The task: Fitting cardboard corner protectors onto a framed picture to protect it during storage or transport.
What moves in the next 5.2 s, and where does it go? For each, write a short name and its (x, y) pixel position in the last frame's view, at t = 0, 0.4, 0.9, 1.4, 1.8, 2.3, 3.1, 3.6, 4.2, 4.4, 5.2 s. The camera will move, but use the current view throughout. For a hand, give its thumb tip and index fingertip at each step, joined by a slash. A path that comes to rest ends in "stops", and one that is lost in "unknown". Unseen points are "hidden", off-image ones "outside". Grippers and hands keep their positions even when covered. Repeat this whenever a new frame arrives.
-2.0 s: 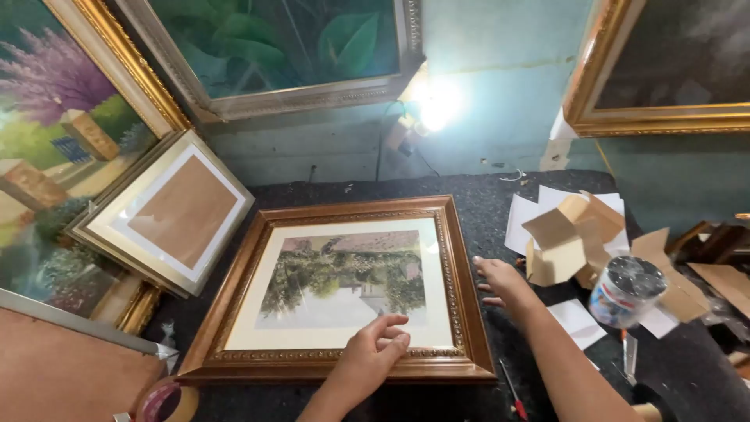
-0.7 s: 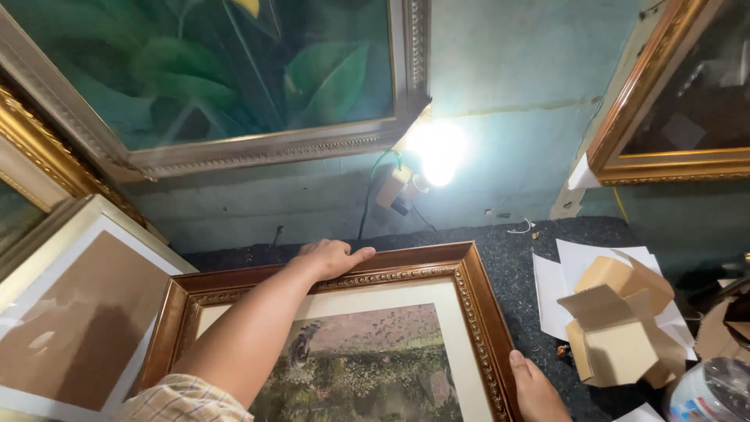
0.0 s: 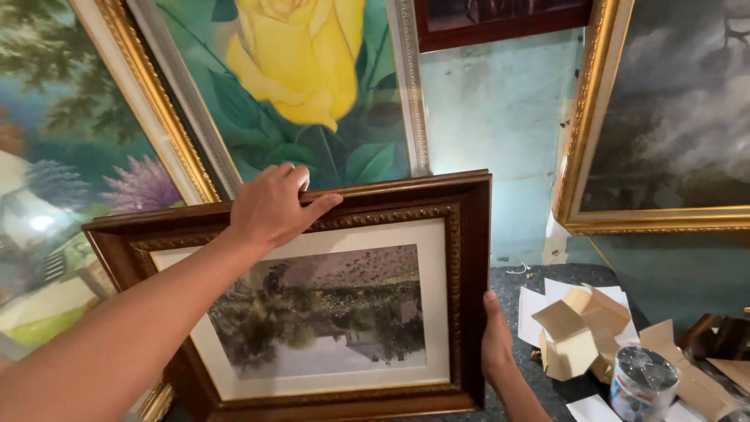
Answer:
brown wooden framed picture: (316, 307) (301, 342) (296, 345) (286, 325) (304, 335) (294, 344) (318, 323) (313, 326) (261, 385) (254, 388) (268, 388)
folded cardboard corner protector: (567, 338) (567, 338) (567, 338) (567, 338) (567, 338) (567, 338) (567, 338) (568, 317) (447, 241) (448, 257) (441, 247)
left hand: (337, 199)/(297, 203) (304, 260)/(269, 239) (401, 239)/(364, 246) (418, 219)/(392, 219) (414, 220)/(387, 201) (413, 229)/(391, 204) (421, 194)/(391, 207) (424, 193)/(393, 209) (422, 233)/(397, 194) (442, 294)/(405, 202) (438, 303)/(388, 192)
right hand: (492, 293)/(487, 295) (482, 307)/(444, 304) (464, 313)/(445, 333) (619, 421)/(608, 407) outside outside (529, 376)/(528, 362) (598, 331)/(617, 312) (502, 229)/(501, 214) (481, 238)/(468, 234) (430, 293)/(447, 256)

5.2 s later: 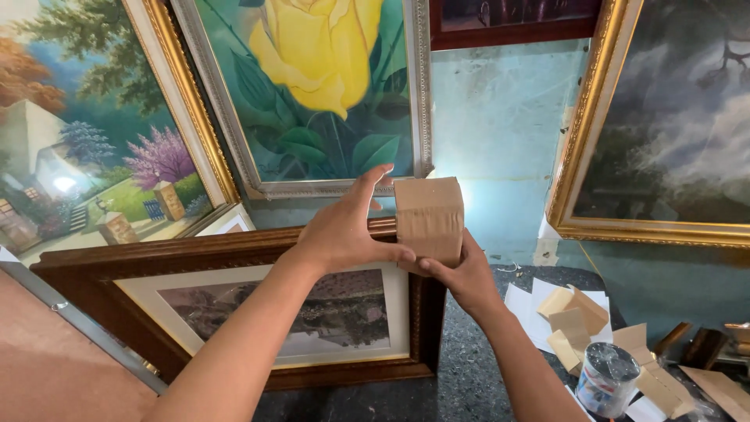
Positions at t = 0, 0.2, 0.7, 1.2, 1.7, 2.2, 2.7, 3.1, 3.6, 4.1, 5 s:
brown wooden framed picture: (272, 314) (270, 315) (271, 322) (265, 335) (254, 349) (263, 331) (311, 301) (326, 299) (321, 315) (261, 392) outside
folded cardboard corner protector: (429, 223) (425, 220) (429, 228) (438, 250) (434, 257) (434, 243) (416, 205) (418, 207) (423, 226) (444, 304) outside
left hand: (418, 261)/(386, 168) (413, 270)/(398, 187) (423, 287)/(390, 225) (442, 298)/(405, 266) (448, 307)/(410, 265) (447, 282)/(411, 238) (413, 242)/(419, 212) (419, 245)/(423, 209) (423, 267)/(422, 230) (470, 351)/(421, 305) outside
right hand: (416, 262)/(435, 234) (410, 260)/(431, 229) (406, 274)/(432, 239) (415, 304)/(437, 257) (452, 297)/(461, 253) (460, 297)/(474, 257) outside outside (638, 410)/(634, 407) (605, 364)/(605, 402) outside

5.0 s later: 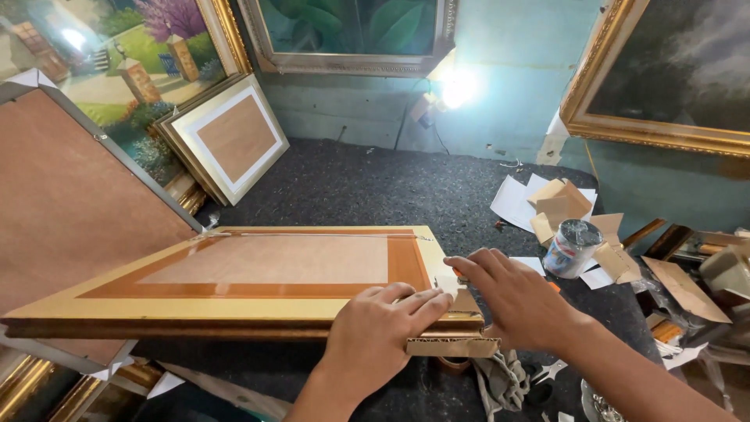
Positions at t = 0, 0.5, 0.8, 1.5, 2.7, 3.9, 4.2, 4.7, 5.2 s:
brown wooden framed picture: (264, 267) (270, 267) (267, 269) (270, 273) (271, 277) (272, 282) stops
folded cardboard corner protector: (457, 322) (458, 328) (455, 330) (455, 332) (457, 343) (462, 339) stops
orange and metal stapler: (466, 274) (492, 289) (489, 287) (464, 278) (472, 303) (467, 302) (477, 301) (484, 303) (489, 294)
left hand: (405, 329)/(447, 302) (405, 330)/(447, 304) (409, 334)/(445, 305) (411, 332)/(447, 305) (407, 331)/(450, 287) (407, 348)/(443, 315) (410, 341)/(445, 310) (412, 352)/(445, 314) (406, 339)/(446, 306)
right hand: (494, 322)/(450, 266) (473, 311)/(443, 283) (454, 312)/(441, 284) (468, 304)/(451, 274) (476, 360)/(447, 302) (460, 314)/(442, 301) (471, 310)/(444, 298) (462, 327)/(443, 305) (473, 261)/(482, 279)

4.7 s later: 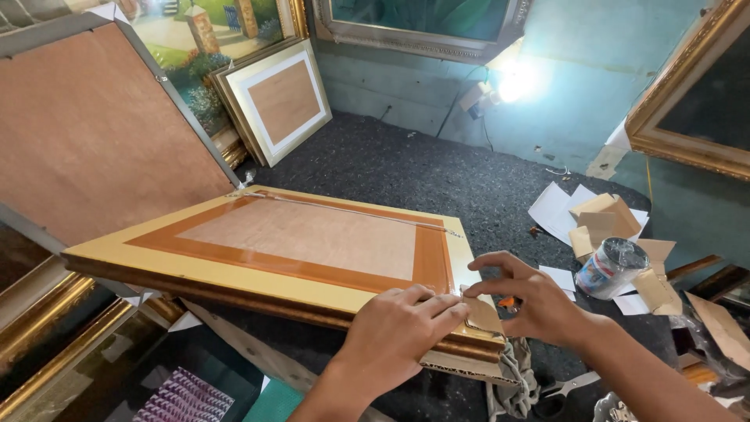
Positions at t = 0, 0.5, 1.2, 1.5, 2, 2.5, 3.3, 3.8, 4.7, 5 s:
brown wooden framed picture: (299, 244) (300, 244) (297, 242) (295, 240) (294, 242) (298, 239) (297, 153) (332, 118) (311, 128) (309, 135)
folded cardboard corner protector: (478, 334) (478, 329) (478, 325) (476, 322) (477, 326) (477, 321) (487, 167) (501, 104) (480, 118) (479, 123)
orange and metal stapler: (507, 304) (515, 296) (474, 280) (473, 279) (475, 285) (484, 273) (546, 199) (538, 139) (534, 117) (529, 127)
left hand: (426, 337)/(467, 306) (423, 323)/(470, 298) (424, 322)/(466, 295) (419, 323)/(463, 295) (419, 325)/(464, 296) (421, 328)/(467, 295) (479, 203)/(470, 157) (532, 73)/(462, 89) (476, 83)/(454, 85) (476, 96)/(465, 96)
right hand: (480, 323)/(465, 298) (504, 259)/(511, 279) (485, 326)/(459, 266) (487, 308)/(461, 264) (467, 318)/(458, 272) (504, 302)/(464, 256) (494, 198)/(515, 167) (496, 131)/(516, 114) (498, 129)/(511, 81) (493, 130)/(508, 88)

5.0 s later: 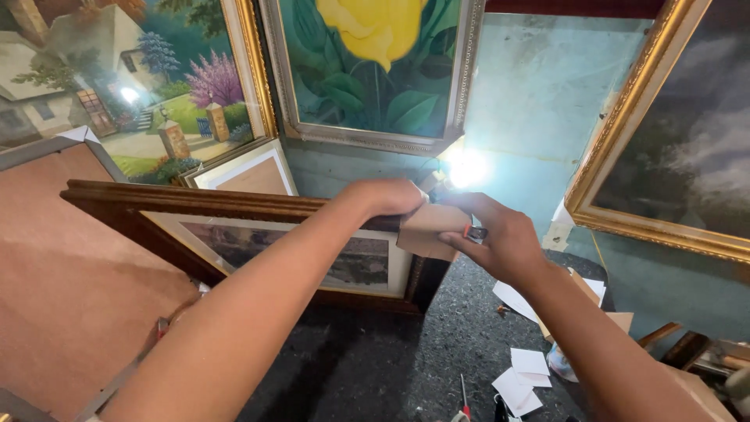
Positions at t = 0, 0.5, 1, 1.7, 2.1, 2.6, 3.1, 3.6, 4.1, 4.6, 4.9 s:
brown wooden framed picture: (272, 246) (263, 264) (256, 351) (263, 376) (256, 380) (255, 381) (251, 383) (259, 382) (258, 385) (256, 393) (253, 397)
folded cardboard corner protector: (431, 229) (448, 265) (456, 400) outside outside outside outside outside outside outside outside
orange and metal stapler: (475, 233) (490, 263) (499, 400) outside outside outside (495, 385) (466, 371) (434, 418) (413, 414) (417, 413)
left hand: (426, 204)/(418, 201) (445, 307)/(433, 241) (451, 388)/(430, 375) outside outside outside outside (416, 418)/outside outside outside/(391, 420) outside/(416, 397)
right hand: (444, 237)/(451, 200) (449, 281)/(455, 238) outside/(443, 379) outside/(426, 420) outside/(420, 417) outside/(429, 414) (481, 376)/(462, 368) (462, 373)/(478, 388) outside/(397, 386) outside/(391, 416) outside

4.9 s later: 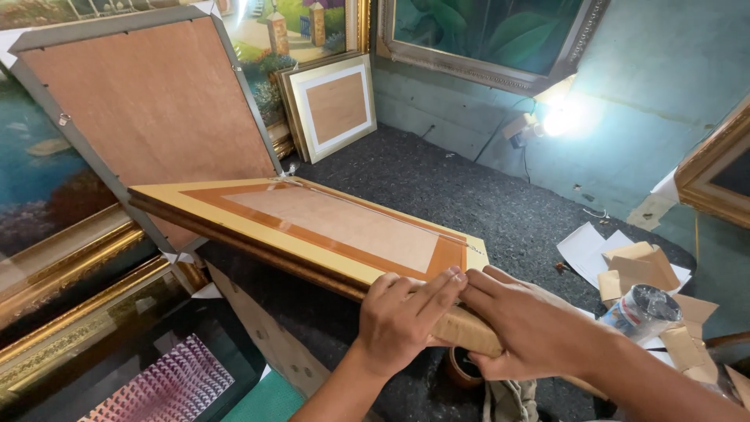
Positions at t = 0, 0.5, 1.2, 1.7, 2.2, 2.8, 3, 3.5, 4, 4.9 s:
brown wooden framed picture: (323, 232) (323, 232) (325, 232) (329, 230) (332, 229) (341, 216) (352, 204) (397, 125) (409, 107) (377, 105)
folded cardboard corner protector: (469, 331) (468, 331) (465, 328) (466, 326) (468, 329) (490, 305) (501, 283) (536, 146) (542, 92) (538, 74)
orange and metal stapler: (459, 291) (466, 292) (475, 294) hidden hidden (530, 246) (550, 257) (590, 161) (586, 89) (577, 53)
left hand: (481, 341)/(463, 273) (471, 345)/(453, 280) (441, 295)/(433, 299) (453, 288)/(461, 273) (465, 294)/(457, 281) (473, 282)/(459, 276) (471, 250)/(467, 262) (540, 158)/(514, 122) (565, 62)/(540, 64) (548, 31)/(539, 27)
right hand: (465, 353)/(437, 297) (466, 371)/(433, 306) (466, 312)/(444, 267) (472, 349)/(433, 290) (471, 352)/(440, 313) (532, 250)/(503, 218) (545, 246)/(522, 226) (554, 158)/(561, 129) (566, 78)/(571, 68) (558, 38)/(568, 48)

